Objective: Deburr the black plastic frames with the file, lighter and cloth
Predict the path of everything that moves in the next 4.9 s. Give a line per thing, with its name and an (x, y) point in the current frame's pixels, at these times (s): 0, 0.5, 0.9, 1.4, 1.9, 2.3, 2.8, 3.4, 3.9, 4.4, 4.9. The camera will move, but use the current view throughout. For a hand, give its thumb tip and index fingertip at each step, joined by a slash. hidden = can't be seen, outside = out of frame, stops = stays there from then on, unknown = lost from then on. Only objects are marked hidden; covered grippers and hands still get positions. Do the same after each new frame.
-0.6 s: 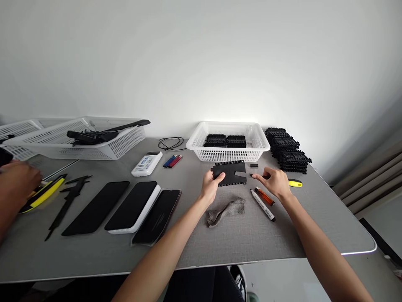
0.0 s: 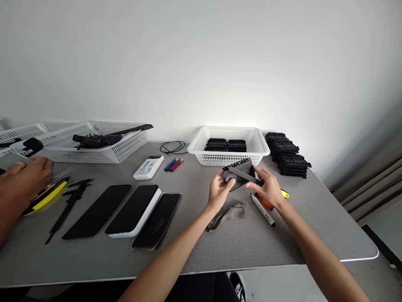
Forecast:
black plastic frame: (239, 174) (244, 176) (241, 180) (235, 181) (228, 183) (228, 184) (223, 180) (225, 180) (234, 182) (237, 179) (231, 179)
metal file with yellow and black handle: (259, 182) (254, 184) (260, 190) (259, 190) (258, 188) (262, 188) (262, 186) (262, 174) (260, 190) (262, 182) (266, 189)
left hand: (235, 180)/(229, 174) (246, 192)/(244, 184) (235, 182)/(224, 175) (234, 183)/(220, 177) (225, 186)/(214, 180) (225, 184)/(213, 180) (222, 182)/(209, 178) (222, 182)/(209, 179) (231, 186)/(224, 181) (235, 181)/(227, 169) (233, 182)/(222, 174)
right hand: (246, 184)/(251, 167) (244, 190)/(241, 173) (249, 191)/(240, 186) (245, 193)/(240, 186) (247, 181)/(253, 188) (249, 182)/(259, 189) (251, 180)/(261, 188) (258, 172)/(263, 182) (249, 183)/(253, 189) (250, 180)/(251, 183) (252, 179)/(261, 189)

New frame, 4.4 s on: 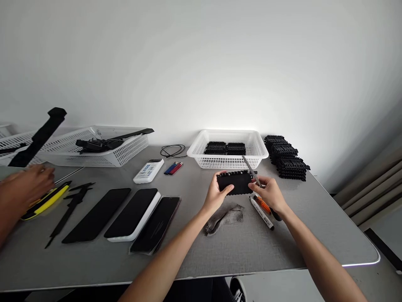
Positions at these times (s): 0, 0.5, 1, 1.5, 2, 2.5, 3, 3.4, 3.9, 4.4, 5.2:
black plastic frame: (236, 183) (230, 182) (231, 184) (231, 184) (227, 182) (226, 179) (225, 181) (229, 183) (234, 182) (220, 173) (229, 182)
metal file with yellow and black handle: (260, 185) (264, 192) (266, 191) (265, 191) (269, 184) (268, 189) (264, 192) (266, 195) stops
grey cloth: (225, 217) (225, 217) (225, 217) (225, 217) (225, 217) (225, 217) (225, 217) (225, 217) (225, 217) (225, 217) (243, 183)
left hand: (233, 185)/(226, 172) (232, 186)/(221, 177) (231, 188)/(223, 181) (231, 188)/(223, 182) (227, 183)/(218, 178) (216, 185)/(221, 189) (215, 185)/(221, 192) (220, 187)/(223, 196) (237, 194)/(219, 171) (215, 174)/(219, 176) (217, 175)/(229, 176)
right hand: (248, 183)/(250, 186) (250, 182)/(260, 192) (250, 184)/(263, 193) (250, 184)/(261, 192) (257, 178)/(268, 187) (255, 184)/(258, 186) (253, 188)/(254, 191) (250, 179)/(246, 181) (246, 184)/(246, 185) (230, 204)/(229, 198) (244, 187)/(239, 175)

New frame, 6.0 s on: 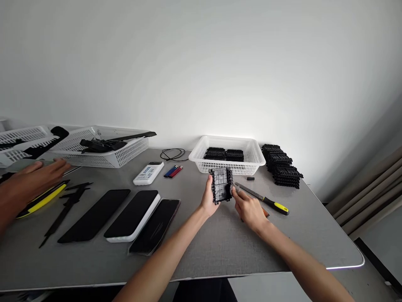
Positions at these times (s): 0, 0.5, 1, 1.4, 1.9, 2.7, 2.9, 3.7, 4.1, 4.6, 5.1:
black plastic frame: (222, 185) (232, 192) (228, 190) (219, 184) (217, 183) (236, 195) (236, 196) (231, 193) (230, 190) (224, 186) (235, 196)
grey cloth: (237, 194) (243, 186) (246, 184) (235, 198) (235, 197) (243, 186) (242, 187) (241, 186) (237, 190) (235, 201) (241, 183)
left hand: (212, 175)/(226, 173) (225, 179)/(238, 179) (219, 177)/(232, 178) (208, 174)/(223, 174) (207, 173)/(221, 173) (229, 186)/(237, 182) (228, 184)/(239, 182) (222, 180)/(236, 180) (221, 180)/(235, 180) (213, 176)/(229, 176) (228, 185)/(240, 185)
right hand: (238, 202)/(232, 189) (245, 192)/(242, 177) (248, 190)/(244, 177) (238, 206)/(230, 195) (237, 206)/(228, 195) (244, 195)/(240, 182) (242, 197)/(239, 184) (245, 194)/(239, 183) (238, 202)/(233, 189) (240, 202)/(232, 204) (242, 194)/(236, 181)

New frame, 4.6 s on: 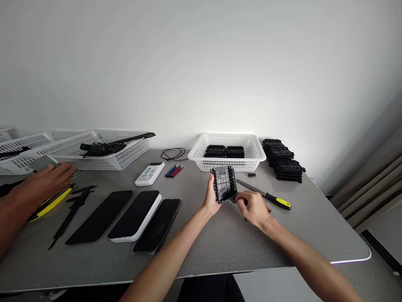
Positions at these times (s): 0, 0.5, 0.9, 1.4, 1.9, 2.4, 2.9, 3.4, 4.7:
black plastic frame: (224, 183) (236, 193) (226, 185) (226, 185) (229, 188) (236, 194) (228, 186) (236, 191) (236, 194)
grey cloth: (235, 198) (240, 180) (230, 193) (233, 196) (240, 180) (236, 183) (228, 198) (244, 178) (236, 184)
left hand: (213, 174)/(229, 173) (227, 182)/(241, 181) (213, 176)/(229, 177) (215, 175)/(231, 175) (219, 176)/(235, 176) (227, 182)/(240, 182) (214, 176)/(232, 177) (226, 180)/(242, 182) (229, 182)/(241, 186)
right hand: (240, 199)/(233, 201) (242, 191)/(236, 178) (234, 205)/(227, 192) (237, 201)/(230, 199) (243, 192)/(234, 181) (237, 193)/(229, 180) (232, 209)/(221, 199) (248, 188)/(239, 177) (237, 199)/(227, 183)

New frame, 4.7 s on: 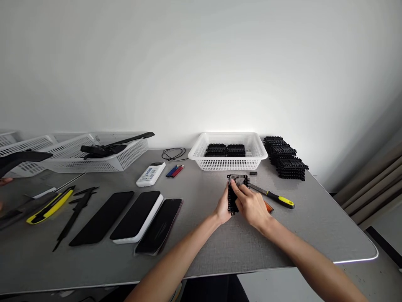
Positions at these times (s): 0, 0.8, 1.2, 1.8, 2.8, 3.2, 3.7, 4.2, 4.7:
black plastic frame: (237, 194) (233, 189) (225, 186) (231, 190) (226, 187) (229, 189) (230, 190) (229, 190) (233, 192)
grey cloth: (237, 183) (232, 191) (237, 181) (247, 177) (244, 178) (244, 179) (247, 174) (235, 190) (244, 175)
left hand: (230, 181)/(242, 185) (224, 179)/(238, 185) (223, 175)/(229, 176) (230, 178)/(231, 182) (225, 176)/(226, 180) (229, 177)/(228, 183) (230, 179)/(231, 182) stops
right hand: (239, 198)/(229, 182) (235, 206)/(224, 191) (243, 197)/(232, 183) (250, 186)/(242, 177) (252, 188)/(242, 181) (247, 190)/(238, 181) (254, 185)/(244, 171) (242, 200)/(229, 193) (249, 188)/(241, 175)

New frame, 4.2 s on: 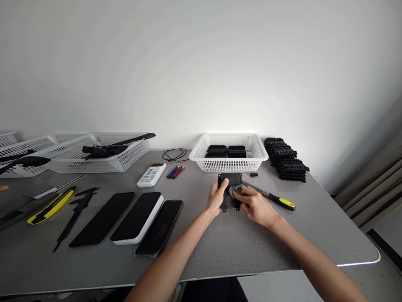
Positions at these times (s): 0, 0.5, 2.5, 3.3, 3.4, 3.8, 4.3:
black plastic frame: (230, 191) (233, 193) (230, 191) (230, 190) (229, 189) (227, 178) (236, 188)
grey cloth: (236, 191) (245, 176) (233, 195) (229, 206) (231, 207) (242, 180) (253, 174)
left hand: (228, 178)/(229, 185) (230, 180)/(232, 185) (218, 178)/(225, 178) (216, 177)/(226, 179) (220, 178)/(224, 178) (225, 182)/(216, 175) (232, 191)/(232, 185)
right hand: (243, 202)/(229, 194) (250, 189)/(241, 176) (243, 202)/(230, 200) (239, 215)/(226, 218) (240, 213)/(228, 215) (246, 192)/(237, 181) (255, 181)/(250, 171)

